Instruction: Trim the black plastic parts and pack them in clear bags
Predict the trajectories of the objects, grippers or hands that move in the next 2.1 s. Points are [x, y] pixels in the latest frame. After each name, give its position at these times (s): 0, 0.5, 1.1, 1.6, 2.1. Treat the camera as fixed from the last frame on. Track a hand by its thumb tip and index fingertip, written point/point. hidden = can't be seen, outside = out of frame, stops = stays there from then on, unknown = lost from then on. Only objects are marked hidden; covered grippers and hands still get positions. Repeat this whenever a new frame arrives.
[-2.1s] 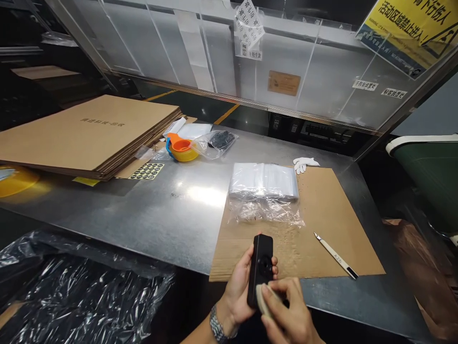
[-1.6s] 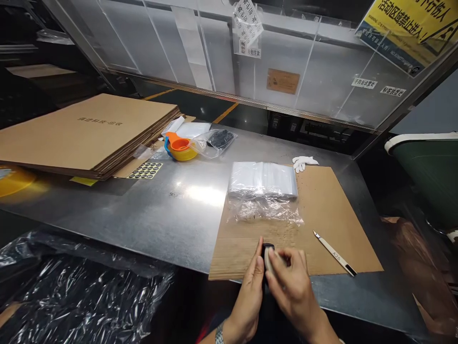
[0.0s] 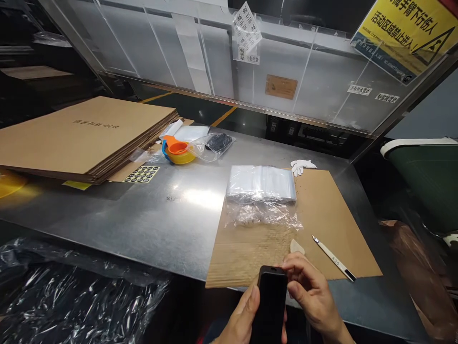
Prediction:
black plastic housing: [270, 304] [271, 309] [272, 314] [273, 312] [264, 299]
left hand: [258, 285]/[285, 297] [259, 297]/[280, 280] [257, 299]/[276, 295] [260, 293]/[280, 290] [256, 266]/[282, 304]
right hand: [287, 284]/[281, 271] [289, 297]/[287, 274] [286, 313]/[278, 299] [286, 303]/[281, 296] [321, 252]/[321, 248]

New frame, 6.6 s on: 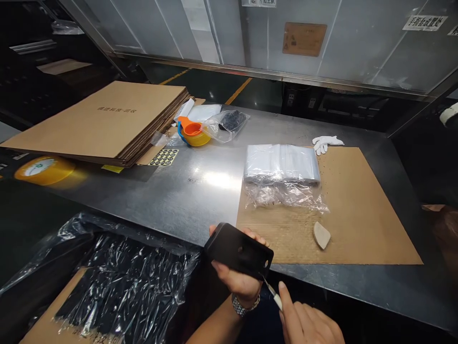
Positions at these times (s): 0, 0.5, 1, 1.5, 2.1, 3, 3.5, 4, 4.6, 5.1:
black plastic housing: [239, 251] [242, 252] [252, 246] [256, 248] [259, 248] [270, 250] [276, 251] [277, 251] [292, 265] [296, 277]
utility knife: hidden [281, 304] [302, 286] [303, 288] [304, 286] [304, 288] [321, 280] [323, 282] [300, 287] [307, 276]
left hand: [214, 258]/[212, 225] [219, 257]/[215, 226] [231, 232]/[260, 232] [237, 233]/[266, 236] [241, 232]/[263, 229] unknown

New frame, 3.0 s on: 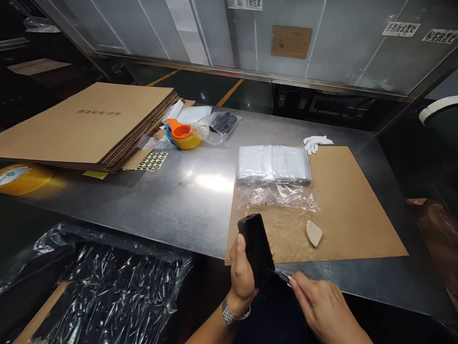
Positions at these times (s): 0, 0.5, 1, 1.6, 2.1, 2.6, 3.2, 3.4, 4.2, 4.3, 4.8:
black plastic housing: [262, 251] [268, 251] [269, 251] [285, 264] [289, 275] [290, 296] [284, 279] [278, 266] [287, 286] [287, 287] [286, 255]
utility knife: [296, 286] [313, 277] [314, 279] [292, 286] [299, 274] [317, 253] [324, 258] [301, 282] [325, 257] [325, 261] [327, 285]
right hand: [292, 281]/[298, 301] [296, 273]/[303, 288] [295, 273]/[314, 292] [277, 295]/[292, 299] [285, 276]/[300, 289] [301, 248]/[304, 263] [303, 249]/[305, 254] [284, 290]/[287, 275] [308, 237]/[306, 249] [308, 238]/[301, 246] [307, 282]/[306, 266]

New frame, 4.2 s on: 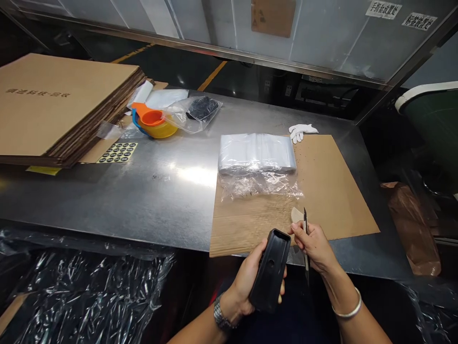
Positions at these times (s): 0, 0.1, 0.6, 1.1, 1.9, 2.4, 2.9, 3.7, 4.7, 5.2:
black plastic housing: [270, 270] [271, 271] [264, 244] [262, 273] [270, 271] [271, 271] [270, 273] [273, 276] [262, 236] [256, 223]
utility knife: [306, 241] [307, 244] [307, 266] [289, 260] [287, 261] [287, 258] [284, 259] [294, 259] [333, 230] [335, 234]
left hand: [265, 239]/[286, 266] [267, 239]/[287, 269] [243, 224]/[257, 220] [267, 256]/[257, 230] [270, 259]/[256, 234] [269, 258]/[257, 235] [271, 262]/[258, 237] [271, 261]/[261, 237] [254, 230]/[259, 232] [264, 232]/[278, 239]
right hand: [291, 223]/[289, 235] [291, 224]/[284, 232] [289, 265]/[289, 250] [288, 265]/[278, 256] [286, 264]/[279, 253] [286, 260]/[278, 257] [284, 262]/[277, 252] [280, 254]/[277, 255] [323, 221]/[323, 215] [275, 214]/[269, 206]

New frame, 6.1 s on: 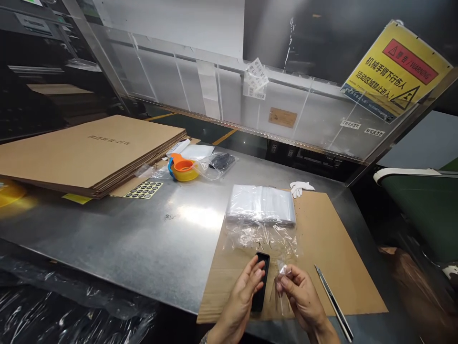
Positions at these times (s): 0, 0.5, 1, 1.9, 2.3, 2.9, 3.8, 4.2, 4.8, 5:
black plastic housing: [262, 281] [262, 281] [262, 281] [262, 281] [262, 281] [262, 281] [262, 281] [253, 285] [253, 342] [252, 337]
clear plastic bag: [282, 282] [284, 292] [258, 270] [255, 284] [278, 286] [270, 300] [250, 295] [234, 286] [241, 275] [245, 278]
left hand: [259, 269]/[258, 258] [272, 284]/[272, 292] [251, 259]/[246, 264] [235, 279]/[225, 270] [264, 307]/[266, 306] [248, 285]/[248, 296] [241, 291]/[238, 307] [218, 283]/[229, 272] [232, 290]/[238, 280] [235, 290]/[240, 285]
right hand: [282, 276]/[281, 282] [290, 281]/[289, 298] [287, 292]/[272, 279] [267, 291]/[270, 302] [259, 302]/[263, 315] [299, 285]/[296, 277] [254, 301]/[261, 307] [253, 293]/[248, 287] [266, 333]/outside [260, 327]/outside

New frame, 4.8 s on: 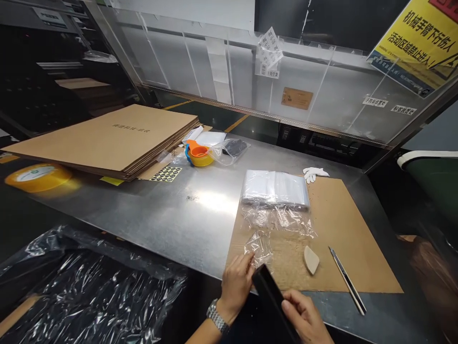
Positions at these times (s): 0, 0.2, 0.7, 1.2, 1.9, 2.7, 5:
black plastic housing: [275, 303] [273, 299] [270, 283] [265, 282] [249, 277] outside hidden
clear plastic bag: [259, 250] [262, 252] [259, 255] [265, 274] [252, 257] outside hidden
left hand: [251, 262]/[256, 254] [254, 262]/[258, 258] [259, 279]/[267, 266] [255, 279]/[263, 280] [230, 242]/[236, 243] unknown
right hand: [284, 299]/[282, 312] [278, 293]/[277, 309] [279, 280]/[276, 287] [275, 272]/[276, 285] [268, 251]/[261, 257] [84, 338]/[101, 337] unknown

